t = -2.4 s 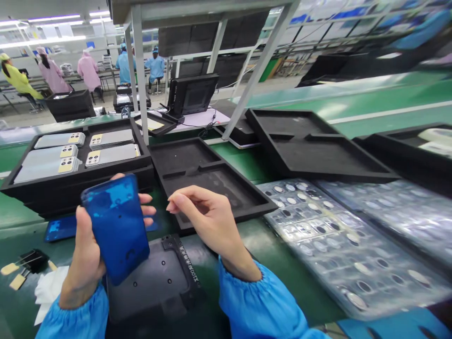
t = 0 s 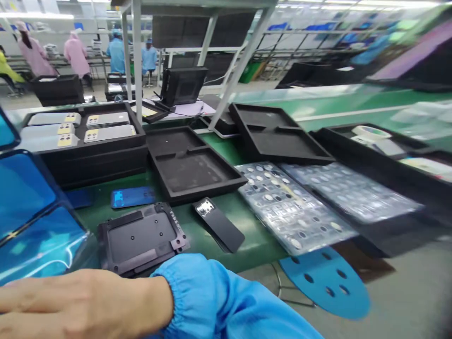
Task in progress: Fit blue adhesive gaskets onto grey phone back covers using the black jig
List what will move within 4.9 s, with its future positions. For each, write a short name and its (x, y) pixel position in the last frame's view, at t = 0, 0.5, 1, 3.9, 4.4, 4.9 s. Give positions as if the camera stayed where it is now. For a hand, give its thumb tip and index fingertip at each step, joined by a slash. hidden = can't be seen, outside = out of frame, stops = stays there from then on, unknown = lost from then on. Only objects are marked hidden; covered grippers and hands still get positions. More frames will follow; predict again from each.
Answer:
blue adhesive gasket: hidden (121, 221) (151, 238) hidden hidden (142, 250)
grey phone back cover: (219, 224) (219, 224) (219, 224) (219, 224) (219, 224) (178, 222)

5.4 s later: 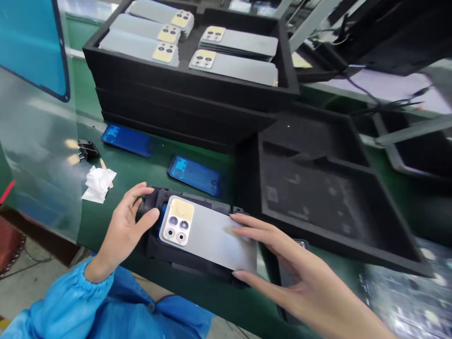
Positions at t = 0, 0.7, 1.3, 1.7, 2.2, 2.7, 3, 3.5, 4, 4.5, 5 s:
grey phone back cover: (208, 234) (205, 241) (205, 239) (204, 239) (204, 239) (205, 240) (196, 234) (192, 233) (197, 233) (185, 227) (183, 222)
left hand: (157, 208)/(152, 194) (166, 218)/(158, 199) (163, 217)/(157, 203) (163, 215)/(160, 202) (165, 216)/(163, 203) (164, 216)/(164, 208) (165, 214)/(161, 209) (166, 212)/(160, 209) (166, 214)/(162, 211) (165, 213)/(160, 207) (165, 210)/(158, 204)
right hand: (237, 261)/(229, 236) (237, 259)/(223, 235) (232, 258)/(220, 233) (232, 256)/(223, 221) (231, 254)/(221, 219) (230, 253)/(220, 217) (226, 250)/(216, 214) (213, 269)/(231, 223) (220, 282)/(237, 239) (169, 239)/(183, 211) (233, 244)/(230, 221)

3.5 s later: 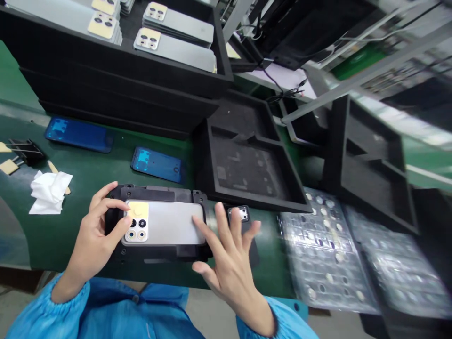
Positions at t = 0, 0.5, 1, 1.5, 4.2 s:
left hand: (131, 214)/(126, 212) (132, 216)/(127, 213) (131, 215)/(126, 210) (131, 213)/(123, 207) outside/(50, 289)
right hand: (183, 257)/(192, 210) (189, 269)/(198, 225) (137, 243)/(149, 209) (196, 229)/(192, 208) (167, 307)/(174, 322)

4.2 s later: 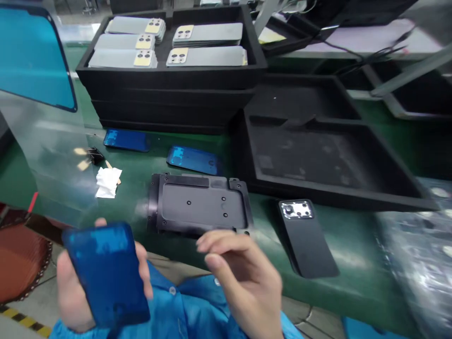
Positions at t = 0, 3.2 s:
clear sheet of blue gaskets: (44, 118) (23, 189)
blue adhesive gasket: (109, 273) (117, 189)
grey phone back cover: (109, 275) (117, 190)
left hand: (73, 244)/(120, 225) (61, 259)/(61, 267)
right hand: (201, 252)/(207, 261) (22, 243)/(14, 233)

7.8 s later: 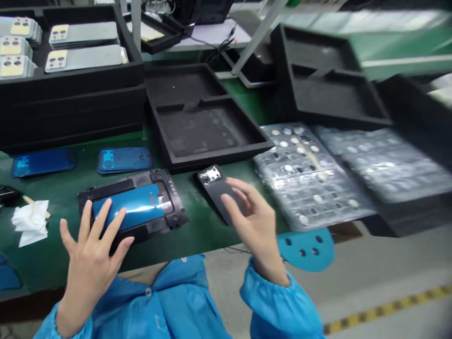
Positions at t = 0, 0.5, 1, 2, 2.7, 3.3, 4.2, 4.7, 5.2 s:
grey phone back cover: (219, 193) (219, 193) (219, 193) (234, 214) (156, 280) (153, 216) (138, 215) stops
left hand: (126, 235)/(124, 208) (116, 238)/(119, 215) (121, 232)/(126, 212) (140, 267)/(123, 233) (134, 264)/(103, 234) (81, 229)/(80, 222) (100, 222)/(92, 215) stops

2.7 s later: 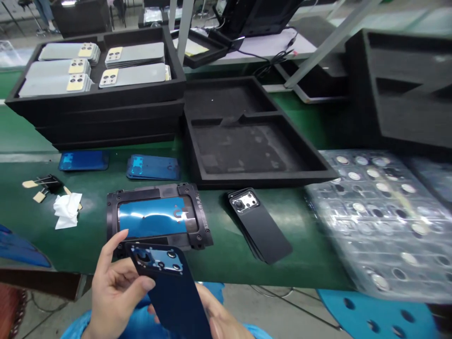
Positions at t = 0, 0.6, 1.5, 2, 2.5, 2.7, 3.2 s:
grey phone back cover: (172, 292) (175, 226) (159, 221) stops
left hand: (152, 269)/(125, 232) (107, 223)/(106, 216) (124, 221)/(116, 211) stops
right hand: outside/(175, 310) (197, 250)/(202, 230) (177, 233)/(182, 223) stops

